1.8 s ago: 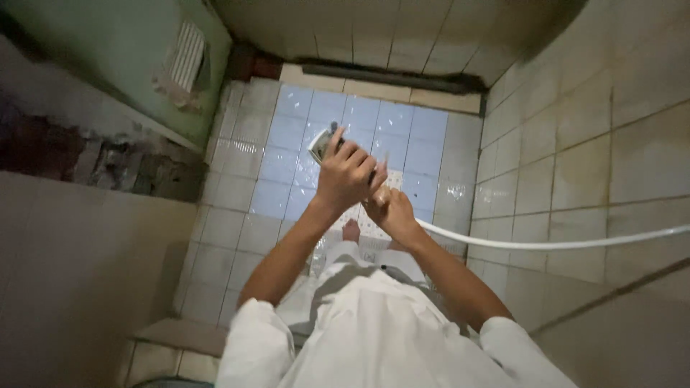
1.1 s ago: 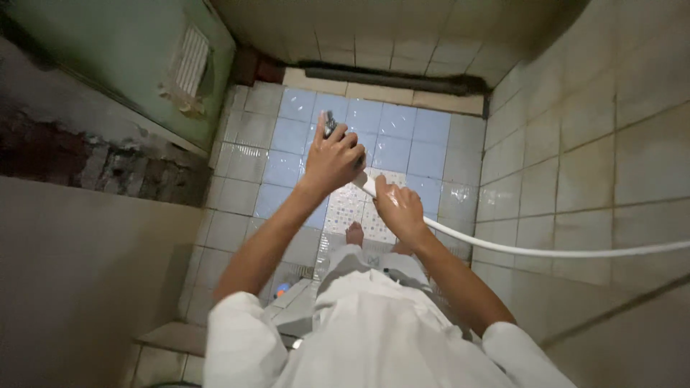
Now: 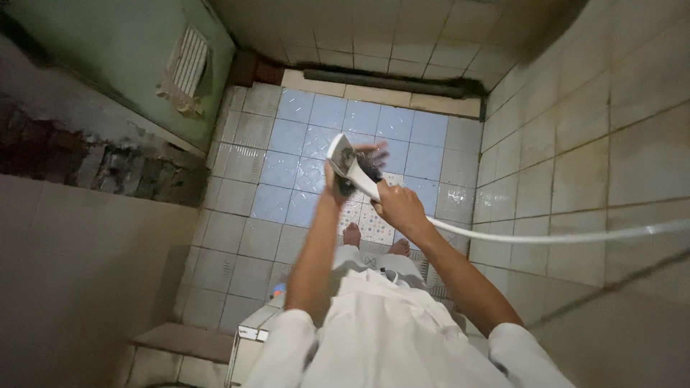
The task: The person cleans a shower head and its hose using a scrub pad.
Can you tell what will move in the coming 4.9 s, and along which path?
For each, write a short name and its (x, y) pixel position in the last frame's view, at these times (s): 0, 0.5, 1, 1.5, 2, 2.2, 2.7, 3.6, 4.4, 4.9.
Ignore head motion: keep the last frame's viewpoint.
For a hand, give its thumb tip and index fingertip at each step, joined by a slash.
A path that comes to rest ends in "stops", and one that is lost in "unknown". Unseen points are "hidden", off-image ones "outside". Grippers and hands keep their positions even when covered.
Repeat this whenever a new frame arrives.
white shower head with hose: (353, 168) (354, 166) (345, 175) (351, 170) (355, 146) (357, 142) (352, 159) (342, 160) (365, 177) (327, 146)
dark scrub pad: (359, 172) (360, 178) (355, 170) (356, 154) (351, 158) (350, 156) (333, 139) (318, 138) (325, 121) (333, 142)
left hand: (333, 142)/(373, 146) (330, 148)/(363, 149) (318, 149)/(350, 146) (318, 145)/(340, 136) (348, 162)/(334, 134) (351, 157)/(342, 130) (314, 129)/(330, 105) (303, 140)/(326, 116) (365, 146)/(365, 134) (368, 160)/(363, 147)
right hand: (377, 203)/(383, 188) (371, 203)/(374, 190) (368, 212)/(374, 202) (374, 214)/(373, 205) (367, 195)/(372, 191) (368, 201)/(370, 192) (364, 207)/(369, 197) (375, 195)/(382, 183) stops

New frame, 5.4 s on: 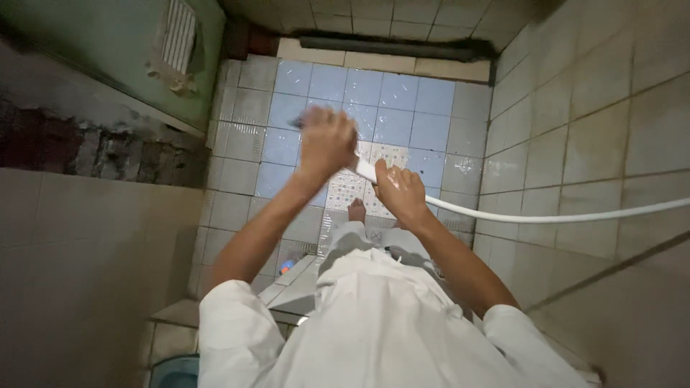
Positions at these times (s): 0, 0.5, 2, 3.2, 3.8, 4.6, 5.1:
white shower head with hose: (362, 166) (325, 133) (351, 137) (332, 139) (333, 140) (337, 122) (335, 125)
dark scrub pad: (305, 121) (335, 137) (337, 144) (338, 153) (337, 154) (352, 147) (352, 156)
left hand: (353, 139)/(347, 128) (382, 155)/(372, 144) (320, 141)/(313, 116) (359, 161)/(354, 146) (354, 139)/(346, 133) (374, 125)/(363, 131) (365, 132)/(365, 141)
right hand: (377, 185)/(385, 171) (378, 180)/(384, 167) (374, 181)/(385, 164) (373, 200)/(388, 198) (379, 184)/(395, 175) (382, 174)/(391, 162) (376, 185)/(385, 173)

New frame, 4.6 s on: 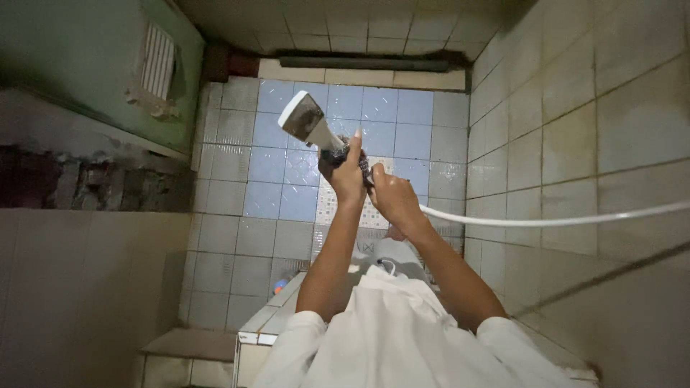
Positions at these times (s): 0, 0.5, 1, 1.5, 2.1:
white shower head with hose: (321, 134) (320, 137) (311, 143) (308, 150) (308, 151)
dark scrub pad: (339, 157) (339, 167) (337, 171) (334, 173) (332, 174)
left hand: (358, 135)/(348, 141) (350, 142)/(351, 150) (342, 148)/(344, 154) (336, 148)/(340, 159) (336, 152)/(342, 164)
right hand: (370, 182)/(378, 169) (365, 194)/(373, 180) (395, 212)/(396, 173) (448, 251)/(449, 228) (476, 313)/(436, 281)

